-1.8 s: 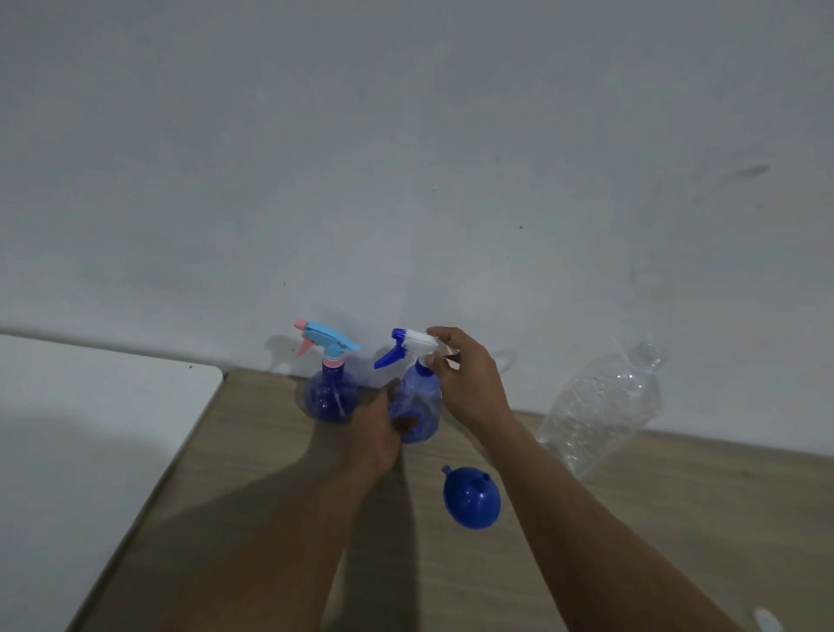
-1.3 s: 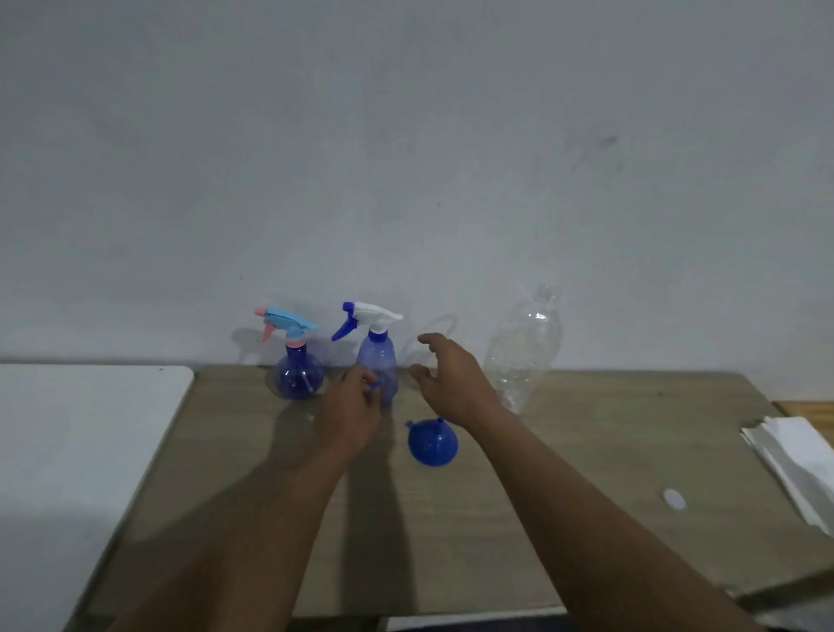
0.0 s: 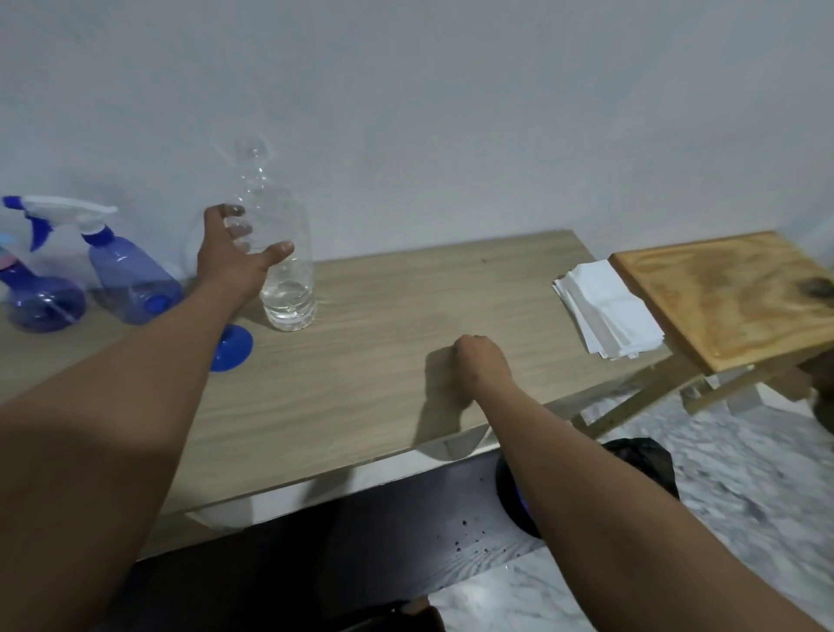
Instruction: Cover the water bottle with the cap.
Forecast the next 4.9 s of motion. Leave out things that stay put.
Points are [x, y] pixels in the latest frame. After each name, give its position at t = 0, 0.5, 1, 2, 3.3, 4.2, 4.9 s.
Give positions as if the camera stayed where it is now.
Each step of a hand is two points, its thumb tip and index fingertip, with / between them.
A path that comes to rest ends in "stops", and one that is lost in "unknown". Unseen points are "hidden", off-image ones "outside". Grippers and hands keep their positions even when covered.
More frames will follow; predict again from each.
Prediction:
clear plastic water bottle: [276, 241] [278, 248] [279, 240] [279, 247] [270, 241] [279, 223] [272, 206]
white bottle cap: [434, 298] [381, 226] [258, 137] [262, 150] [255, 147] [283, 141] [267, 126]
blue funnel: [231, 348] [231, 348] [231, 348] [231, 348] [231, 348] [234, 307] [224, 278]
left hand: [291, 244]/[245, 214] [279, 253]/[250, 226] [274, 260]/[251, 234] [275, 254]/[258, 229] [277, 254]/[256, 229] [248, 317]/[218, 297] [248, 294]/[209, 277]
right hand: [472, 357]/[465, 358] [384, 231]/[380, 217] [263, 145]/[244, 126] [244, 152]/[253, 140] [242, 167]/[265, 128] [275, 263]/[306, 236] [276, 251]/[314, 208]

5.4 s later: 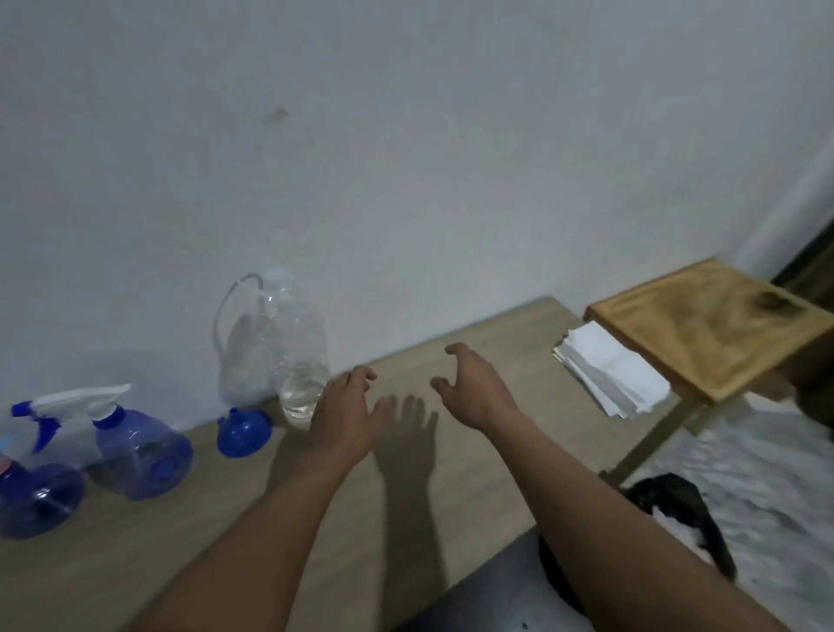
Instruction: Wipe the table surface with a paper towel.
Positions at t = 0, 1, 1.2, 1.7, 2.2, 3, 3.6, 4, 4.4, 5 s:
white paper towel sheet: [616, 366] [616, 366] [605, 368] [609, 372] [624, 355] [658, 298] [584, 259] [384, 285] [137, 456] [33, 623]
left hand: [385, 396]/[374, 379] [610, 358]/[613, 349] [607, 366]/[611, 354] [617, 346]/[615, 349] [642, 295]/[640, 300] [667, 248]/[670, 253] [558, 216]/[577, 211] [311, 281]/[329, 274] outside/[20, 499] outside
right hand: [435, 376]/[451, 348] [625, 371]/[628, 370] [636, 374]/[631, 374] [643, 359]/[646, 364] [692, 316]/[692, 317] [749, 269]/[733, 268] [654, 240]/[635, 234] [434, 270]/[412, 263] [173, 451]/[148, 452] [30, 569]/[20, 571]

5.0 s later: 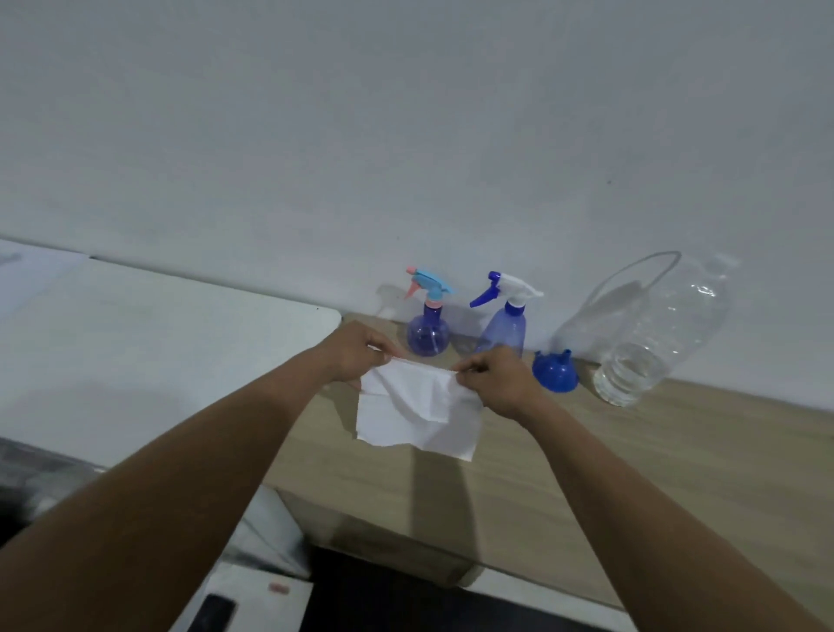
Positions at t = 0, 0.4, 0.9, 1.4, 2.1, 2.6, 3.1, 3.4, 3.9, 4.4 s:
white paper towel sheet: [420, 407] [387, 435] [367, 439] [395, 433] [528, 434] [606, 454] [598, 471] [554, 460] [419, 421] [410, 467]
left hand: [384, 355]/[397, 355] [382, 351]/[385, 333] [363, 409]/[373, 385] [391, 408]/[392, 380] [528, 428]/[512, 396] [598, 450]/[583, 416] [592, 466]/[581, 430] [549, 454]/[545, 418] [411, 414]/[410, 385] [397, 465]/[392, 434]
right hand: [463, 376]/[452, 373] [441, 382]/[440, 363] [381, 428]/[401, 409] [402, 424]/[419, 390] [540, 437]/[542, 405] [624, 463]/[618, 430] [616, 472]/[621, 444] [566, 464]/[581, 439] [425, 420]/[438, 389] [418, 468]/[430, 439]

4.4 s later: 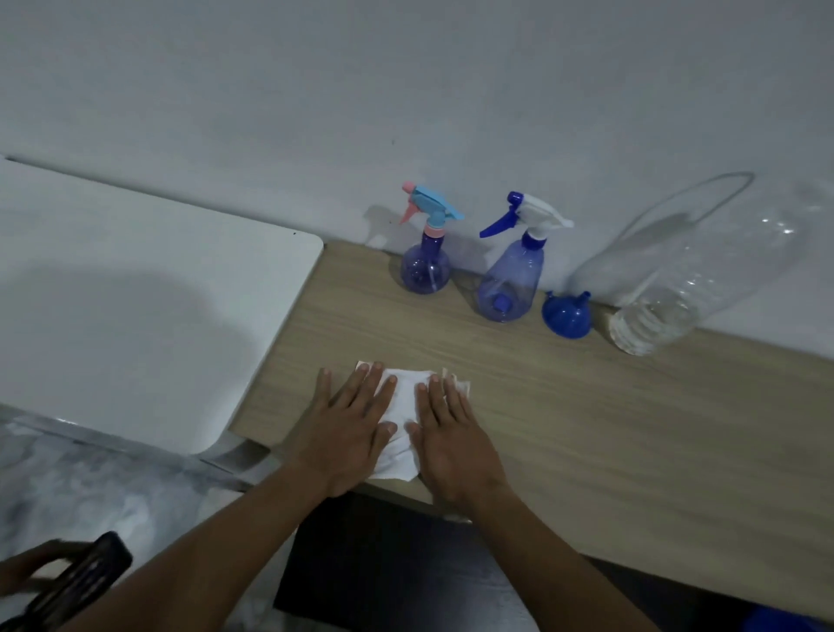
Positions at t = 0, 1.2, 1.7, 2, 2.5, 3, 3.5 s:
white paper towel sheet: [404, 420] [738, 556] outside outside outside outside outside
left hand: [389, 419]/[384, 383] [758, 572]/[710, 503] outside outside outside outside outside
right hand: [413, 422]/[427, 389] [772, 574]/[741, 522] outside outside outside outside outside

